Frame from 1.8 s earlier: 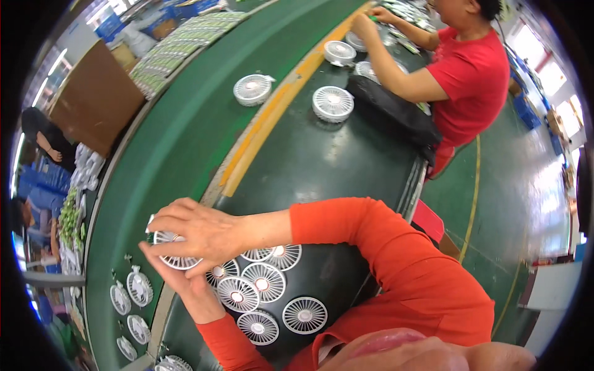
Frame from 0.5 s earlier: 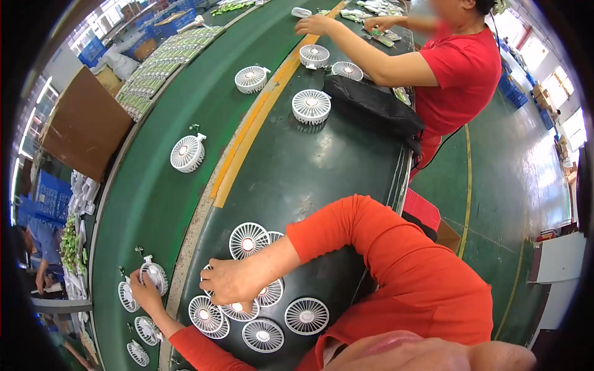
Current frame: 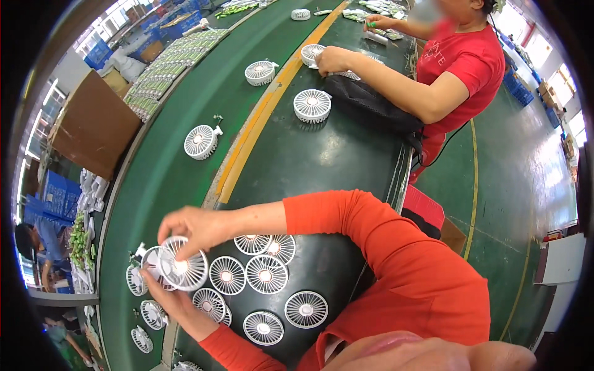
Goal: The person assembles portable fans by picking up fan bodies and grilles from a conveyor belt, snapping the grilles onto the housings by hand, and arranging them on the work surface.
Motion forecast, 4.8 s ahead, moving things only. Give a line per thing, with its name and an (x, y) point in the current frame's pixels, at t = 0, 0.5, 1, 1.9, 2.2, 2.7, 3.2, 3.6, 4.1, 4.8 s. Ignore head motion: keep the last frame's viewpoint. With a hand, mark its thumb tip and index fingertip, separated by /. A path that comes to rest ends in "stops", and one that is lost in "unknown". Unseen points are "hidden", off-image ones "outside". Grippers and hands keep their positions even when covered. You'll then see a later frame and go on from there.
white fan body: (158, 266) (167, 270) (170, 259) (190, 148) stops
white fan body: (135, 279) (135, 279) (135, 279) (144, 244) (169, 262) (163, 276) (161, 281) (175, 261) (215, 158) (235, 86)
white fan body: (153, 314) (153, 314) (153, 314) (153, 314) (153, 314) (153, 314) (153, 314) (153, 314) (153, 314) (185, 206)
round white fan grille: (182, 262) (160, 273) (170, 257) (186, 148) stops
round white fan grille: (227, 275) (227, 275) (227, 275) (192, 269) (170, 258) (168, 267) (164, 275) (177, 256) (215, 156) (234, 84)
left hand: (138, 270)/(146, 257) (148, 268)/(153, 245) (173, 251)/(155, 242) (133, 249)/(129, 249) (154, 258)/(157, 241) (165, 272)/(151, 259) (164, 267)/(154, 250) (179, 266)/(150, 258) (213, 235)/(198, 221) (183, 214)/(178, 195)
right hand: (185, 265)/(167, 249) (193, 286)/(154, 255) (182, 244)/(166, 222) (218, 272)/(179, 258) (195, 265)/(160, 242) (189, 270)/(167, 240) (192, 275)/(160, 238) (165, 244)/(157, 258) (204, 176)/(198, 148) (263, 256)/(240, 241)

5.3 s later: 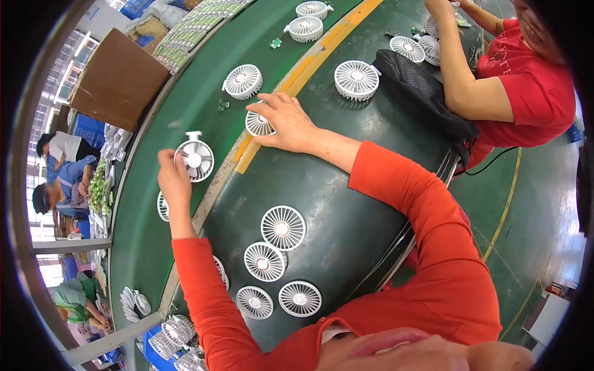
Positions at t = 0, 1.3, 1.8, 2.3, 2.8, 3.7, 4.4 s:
white fan body: (194, 160) (233, 180) (272, 42) stops
white fan body: (164, 206) (164, 206) (201, 145) (201, 164) (200, 163) (203, 158) (199, 188)
round white fan grille: (263, 121) (237, 176) (272, 39) stops
round white fan grille: (265, 262) (265, 262) (265, 262) (253, 252) (260, 102) (236, 142) (202, 188)
left hand: (179, 155)/(175, 153) (213, 185)/(204, 166) (194, 146)/(188, 132) (185, 164)/(183, 163) (184, 164)/(183, 156) (186, 162)/(189, 155) (172, 189)/(187, 170)
right hand: (259, 139)/(250, 109) (230, 193)/(214, 158) (260, 243)/(230, 227) (274, 264)/(239, 251) (264, 118)/(250, 89) (247, 156)/(227, 130) (209, 215)/(181, 189)

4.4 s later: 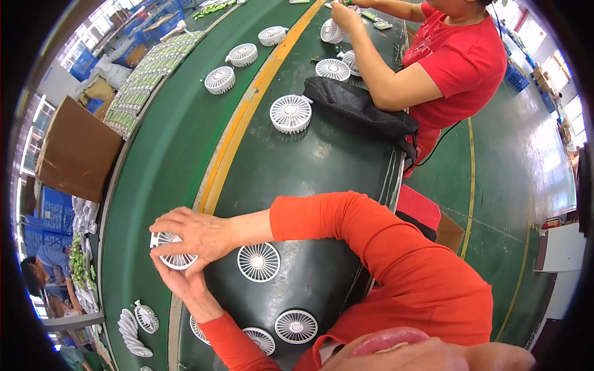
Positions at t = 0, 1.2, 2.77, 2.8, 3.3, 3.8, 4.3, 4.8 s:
white fan body: (174, 248) (187, 155) stops
white fan body: (146, 318) (149, 296) (160, 291) (158, 293) (151, 214) (149, 237) stops
round white fan grille: (176, 248) (186, 153) stops
round white fan grille: (204, 326) (204, 326) (160, 290) (159, 293) (151, 208) (147, 238) stops
stack of white fan grilles: (131, 334) (131, 334) (131, 334) (131, 334) (131, 334) (126, 292) (136, 289) (186, 304)
left hand: (149, 253)/(158, 233) (145, 300)/(133, 298) (148, 293)/(148, 277) (151, 296)/(149, 281) (169, 251)/(147, 250) (145, 275)/(121, 292) (145, 271)/(122, 278) (184, 284)/(172, 270)
right hand: (189, 271)/(157, 252) (244, 318)/(212, 318) (176, 300)/(150, 261) (174, 299)/(150, 264) (181, 180)/(170, 152) (131, 241)/(125, 221) (128, 251)/(133, 249) (193, 261)/(191, 252)

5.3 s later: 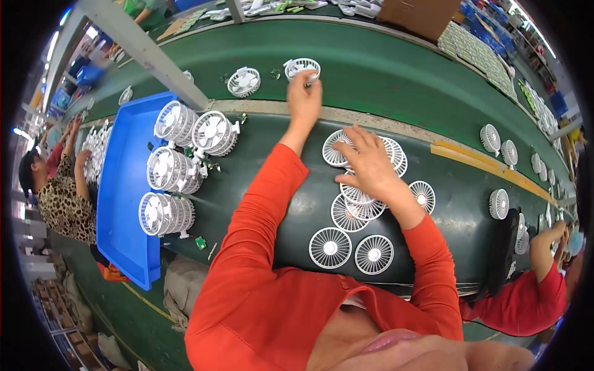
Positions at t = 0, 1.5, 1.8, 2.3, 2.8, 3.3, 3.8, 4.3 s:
white fan body: (303, 71) (459, 120) (432, 114) (517, 133) stops
white fan body: (244, 82) (244, 82) (244, 82) (300, 90) (333, 85) (382, 108) (389, 98) (387, 115)
round white fan grille: (340, 148) (469, 122) (439, 114) (518, 132) stops
round white fan grille: hidden hidden (354, 157) (349, 158) (366, 129) (389, 109) (398, 99) (392, 115)
left hand: (317, 82)/(313, 74) (373, 112)/(371, 100) (371, 107)/(367, 87) (290, 88)/(282, 79) (312, 75)/(317, 74) (345, 80)/(373, 86) (365, 92)/(361, 74) (387, 112)/(376, 84)
right hand: (341, 174)/(339, 146) (390, 114)/(376, 94) (391, 104)/(392, 91) (344, 182)/(340, 148) (347, 155)/(353, 120) (362, 130)/(379, 92) (370, 118)/(384, 88) (396, 110)/(390, 96)

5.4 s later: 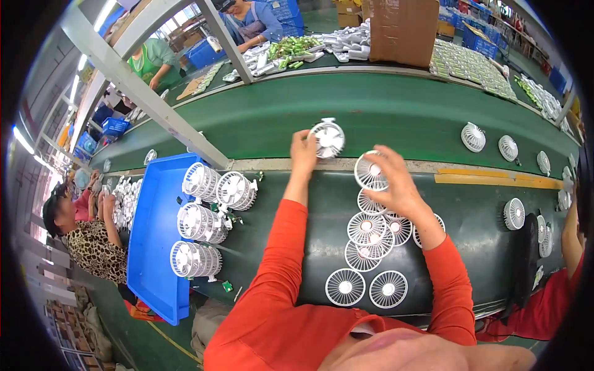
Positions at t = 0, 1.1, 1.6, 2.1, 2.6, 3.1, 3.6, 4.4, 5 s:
white fan body: (327, 139) (390, 157) (385, 156) (390, 151) (487, 157) stops
white fan body: hidden (215, 143) (215, 143) (215, 143) (215, 143) (256, 130) (347, 139) (392, 153) (399, 148)
round white fan grille: (373, 171) (399, 157) (393, 147) (393, 145) (485, 155) stops
round white fan grille: hidden hidden hidden hidden (376, 196) (379, 193) (394, 153) stops
left hand: (307, 135)/(304, 132) (372, 150)/(377, 137) (403, 170)/(390, 150) (395, 162)/(382, 142) (294, 110)/(280, 97) (248, 130)/(240, 126) (335, 127)/(335, 129) (359, 134)/(383, 136) (362, 136)/(376, 133)
right hand: (366, 193)/(366, 158) (394, 184)/(396, 129) (423, 158)/(397, 149) (413, 151)/(397, 140) (403, 160)/(406, 138) (369, 211)/(365, 182) (406, 149)/(387, 138) (379, 175)/(384, 136) (373, 182)/(386, 135)

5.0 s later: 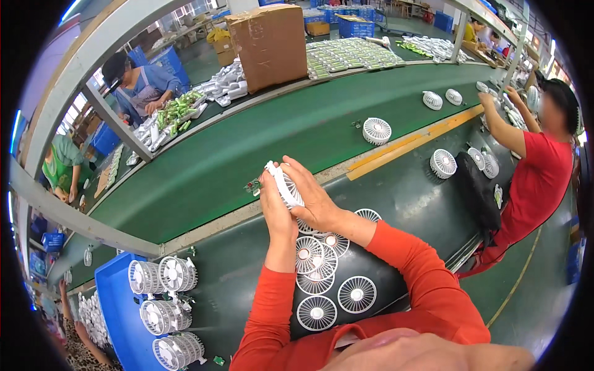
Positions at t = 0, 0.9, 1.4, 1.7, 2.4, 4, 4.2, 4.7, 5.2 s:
white fan body: (281, 186) (300, 173) (397, 117) stops
white fan body: hidden hidden hidden (143, 254) (143, 254) (143, 254) (143, 254) (194, 213) (234, 227)
round white fan grille: (289, 185) (303, 170) (397, 117) stops
round white fan grille: (316, 313) (316, 313) (316, 313) (316, 313) (318, 317) (326, 184) (326, 187) (316, 193) (312, 189)
left hand: (262, 175)/(275, 165) (290, 178)/(284, 165) (277, 180)/(277, 176) (278, 176)/(278, 174) (282, 178)/(282, 176) (258, 174)/(257, 171) (206, 183)/(199, 177) (188, 203)/(182, 200) (243, 188)/(241, 187)
right hand: (287, 214)/(282, 165) (303, 170)/(304, 149) (336, 160)/(334, 146) (346, 202)/(344, 186) (324, 338)/(298, 323) (340, 162)/(311, 165) (331, 170)/(310, 167) (315, 184)/(303, 172) (308, 188)/(301, 164)

